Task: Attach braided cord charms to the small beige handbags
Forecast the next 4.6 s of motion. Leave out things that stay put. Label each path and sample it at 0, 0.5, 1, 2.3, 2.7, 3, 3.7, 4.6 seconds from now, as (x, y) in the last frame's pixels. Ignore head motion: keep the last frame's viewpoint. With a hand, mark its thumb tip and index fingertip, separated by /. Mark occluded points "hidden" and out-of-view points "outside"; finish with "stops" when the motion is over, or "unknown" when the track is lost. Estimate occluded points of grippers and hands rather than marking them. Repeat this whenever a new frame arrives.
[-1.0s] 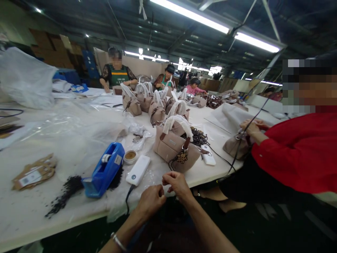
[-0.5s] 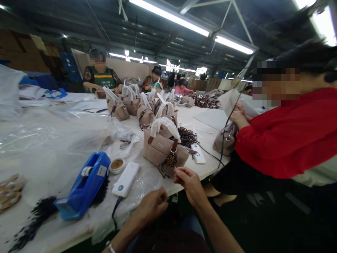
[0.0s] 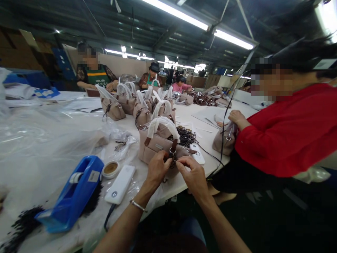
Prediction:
dark braided cord charm: (172, 163) (168, 167) (176, 168) (162, 160) (169, 163) (170, 166) (165, 160) (163, 158)
left hand: (170, 158)/(168, 159) (167, 162)/(164, 163) (168, 162)/(168, 160) (169, 158)/(170, 155) (171, 155)/(170, 153) (172, 154)/(170, 154) (169, 159)/(169, 158) (162, 156)/(162, 157)
right hand: (178, 163)/(176, 164) (173, 164)/(172, 165) (181, 165)/(180, 167) (174, 139)/(178, 142) (177, 161)/(174, 157) (167, 173)/(172, 162) (175, 150)/(176, 151) (173, 150)/(166, 140)

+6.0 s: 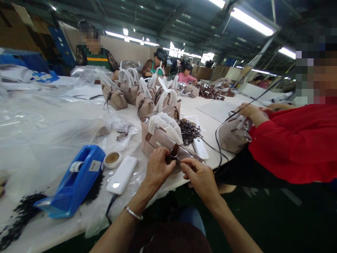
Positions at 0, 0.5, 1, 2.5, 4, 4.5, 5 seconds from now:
small beige handbag with wrapped handles: (164, 145) (164, 145) (164, 145) (163, 144) (158, 145) stops
dark braided cord charm: (171, 160) (168, 162) (167, 161) (165, 163) (167, 168) (169, 171) (173, 167)
right hand: (182, 164)/(180, 164) (183, 164)/(181, 166) (175, 166)/(173, 168) (176, 159)/(171, 162) (171, 160)/(171, 165) (171, 163)/(171, 169) (178, 157)/(177, 153)

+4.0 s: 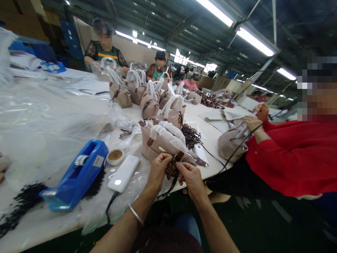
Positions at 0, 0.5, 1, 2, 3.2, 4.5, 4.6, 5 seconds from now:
dark braided cord charm: (172, 170) (173, 173) (178, 169) (176, 169) (181, 164) (176, 166) (176, 166) (176, 163)
left hand: (174, 158)/(173, 160) (172, 162)/(175, 163) (179, 160)/(178, 162) (177, 158)/(178, 160) (184, 161)/(189, 161) (181, 159)/(177, 156) (181, 158)/(176, 155) (176, 157)/(175, 150)
right hand: (177, 162)/(175, 167) (176, 165)/(175, 171) (184, 160)/(182, 156) (181, 158)/(179, 159) (190, 151)/(190, 154) (191, 163)/(190, 162) (187, 164)/(185, 162) (181, 161)/(180, 159)

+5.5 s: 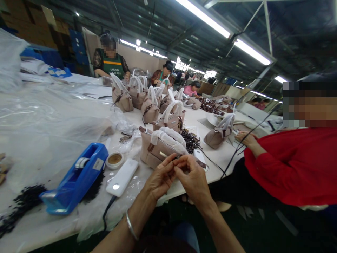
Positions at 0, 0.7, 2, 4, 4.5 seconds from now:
dark braided cord charm: (174, 166) (174, 165) (171, 172) hidden hidden
small beige handbag with wrapped handles: (172, 122) (172, 122) (172, 122) (164, 124) (162, 144)
dark braided cord charm: hidden hidden hidden (177, 122) (169, 155)
left hand: (175, 164)/(175, 155) (176, 162)/(174, 157) (173, 170)/(170, 174) (161, 174)/(164, 170) (160, 176)/(163, 176)
right hand: (178, 167)/(177, 164) (177, 165)/(181, 160) (188, 169)/(188, 152) (166, 102)/(169, 104) (174, 120)/(179, 127)

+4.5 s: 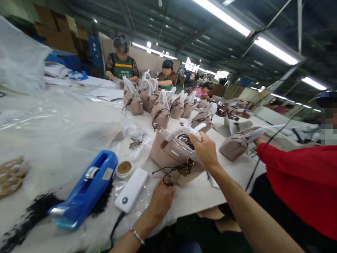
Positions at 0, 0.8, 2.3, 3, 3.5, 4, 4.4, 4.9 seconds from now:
small beige handbag with wrapped handles: (176, 156) (187, 168) (186, 167) (186, 167) (186, 167) (185, 157) (182, 154) (180, 152)
dark braided cord charm: (184, 169) (179, 167) (180, 168) (180, 168) (180, 168) (184, 169) (186, 173) (183, 176)
left hand: (172, 189)/(175, 190) (160, 148)/(158, 148) (157, 152)/(155, 153) (200, 211)/(198, 226) (180, 179)/(180, 180) (185, 171)/(183, 171) (187, 174)/(188, 170) (187, 170)/(186, 173)
right hand: (192, 130)/(197, 139) (198, 146)/(204, 137) (229, 237)/(226, 248) (208, 222)/(204, 216) (205, 196)/(198, 193) (192, 179)/(189, 181) (194, 174)/(192, 179) (190, 171)/(189, 176)

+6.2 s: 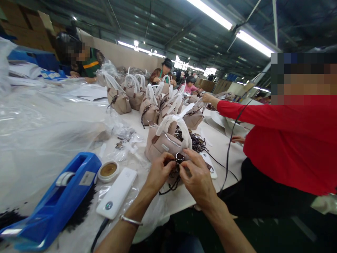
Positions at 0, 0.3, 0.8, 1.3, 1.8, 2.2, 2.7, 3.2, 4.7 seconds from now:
dark braided cord charm: (175, 172) (173, 172) (171, 172) (174, 173) (175, 166) (176, 164) (177, 169) (177, 169) (176, 173)
left hand: (175, 162)/(175, 162) (176, 162)/(174, 164) (175, 162)/(173, 164) (176, 164)/(175, 164) (170, 154)/(172, 157) (172, 147)/(171, 152) (171, 160)/(174, 163) (178, 161)/(177, 156) (174, 166)/(179, 164)
right hand: (184, 166)/(179, 168) (184, 165)/(179, 167) (182, 164)/(177, 167) (180, 163)/(176, 165) (183, 160)/(181, 153) (185, 153)/(181, 146) (186, 154)/(179, 151) (186, 157)/(178, 152) (180, 162)/(177, 160)

